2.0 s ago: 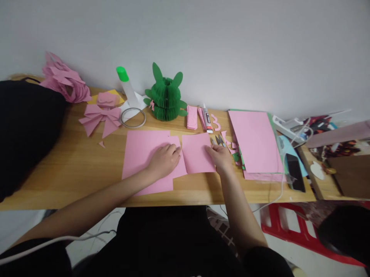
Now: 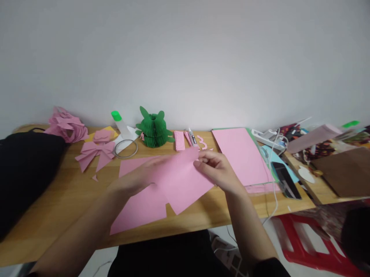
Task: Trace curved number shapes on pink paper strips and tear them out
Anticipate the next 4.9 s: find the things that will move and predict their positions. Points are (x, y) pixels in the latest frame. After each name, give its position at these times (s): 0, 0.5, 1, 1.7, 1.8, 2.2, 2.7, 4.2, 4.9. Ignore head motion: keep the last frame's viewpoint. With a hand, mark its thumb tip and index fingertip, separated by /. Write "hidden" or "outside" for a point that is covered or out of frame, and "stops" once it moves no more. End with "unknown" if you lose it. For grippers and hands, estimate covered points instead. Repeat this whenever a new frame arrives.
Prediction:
small pink paper rectangle: (183, 180) (185, 154) (183, 164) (182, 158) (181, 158) (182, 157) (183, 158) (185, 168) (183, 167)
right hand: (194, 162)/(191, 163) (198, 142)/(198, 149) (197, 140)/(193, 147) (198, 140)/(198, 144) (198, 140)/(198, 143) (199, 139)/(198, 145) (199, 140)/(199, 145) (197, 138)/(200, 152) (197, 140)/(198, 152)

